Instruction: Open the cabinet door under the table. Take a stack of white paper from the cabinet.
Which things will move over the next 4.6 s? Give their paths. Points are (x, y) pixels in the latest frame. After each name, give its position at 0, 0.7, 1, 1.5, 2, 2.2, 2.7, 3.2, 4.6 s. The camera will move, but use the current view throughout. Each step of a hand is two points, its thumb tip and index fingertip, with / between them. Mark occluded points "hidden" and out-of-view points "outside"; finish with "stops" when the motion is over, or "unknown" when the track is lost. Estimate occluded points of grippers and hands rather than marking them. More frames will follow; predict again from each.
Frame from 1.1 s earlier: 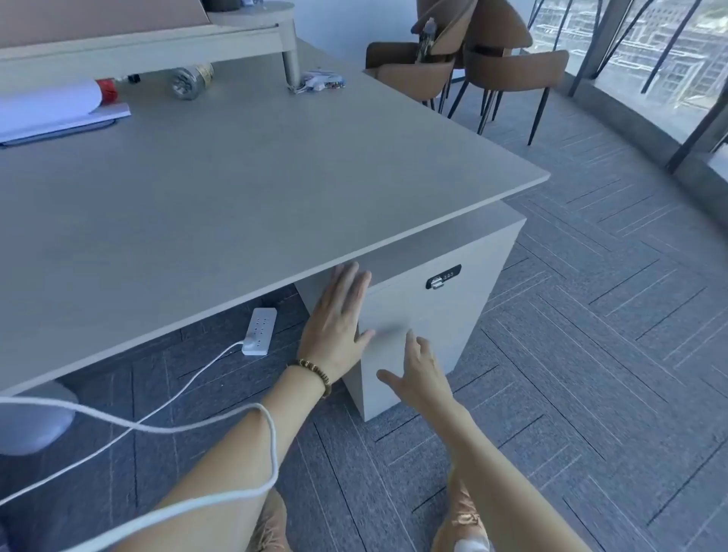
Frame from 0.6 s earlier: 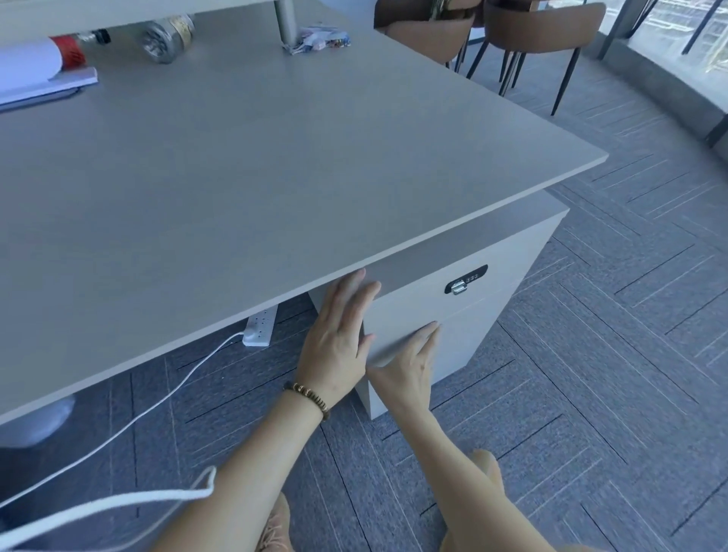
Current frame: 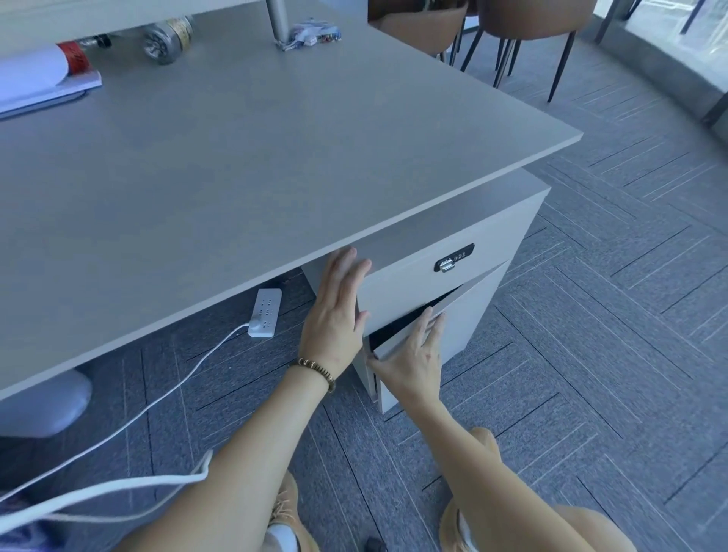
gray cabinet door: (441, 336) (482, 367) (507, 368) (526, 356) (558, 342) stops
stack of white paper: hidden (397, 329) (397, 329) (397, 329) (397, 329) (397, 329) (397, 329) (396, 325) (429, 373)
left hand: (365, 313)/(363, 261) (364, 327)/(362, 265) (370, 344)/(358, 277) (409, 377)/(389, 319) (433, 396)/(411, 357) (425, 389)/(405, 360) (408, 367)/(393, 351) (396, 361)/(381, 363) (420, 386)/(411, 382)
right hand: (365, 353)/(430, 307) (477, 442)/(498, 360) (565, 456)/(547, 380) (602, 445)/(615, 376) (539, 394)/(553, 367) (495, 378)/(507, 356) (436, 353)/(446, 336) (430, 339)/(441, 332) (457, 377)/(458, 378)

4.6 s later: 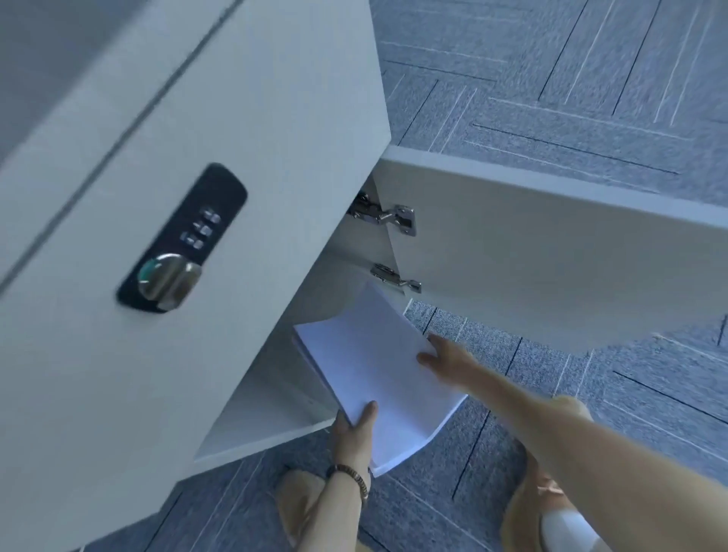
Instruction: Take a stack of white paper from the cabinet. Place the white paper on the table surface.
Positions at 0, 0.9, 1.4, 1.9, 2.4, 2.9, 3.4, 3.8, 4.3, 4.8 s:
stack of white paper: (379, 376) hidden hidden hidden hidden hidden hidden hidden outside outside

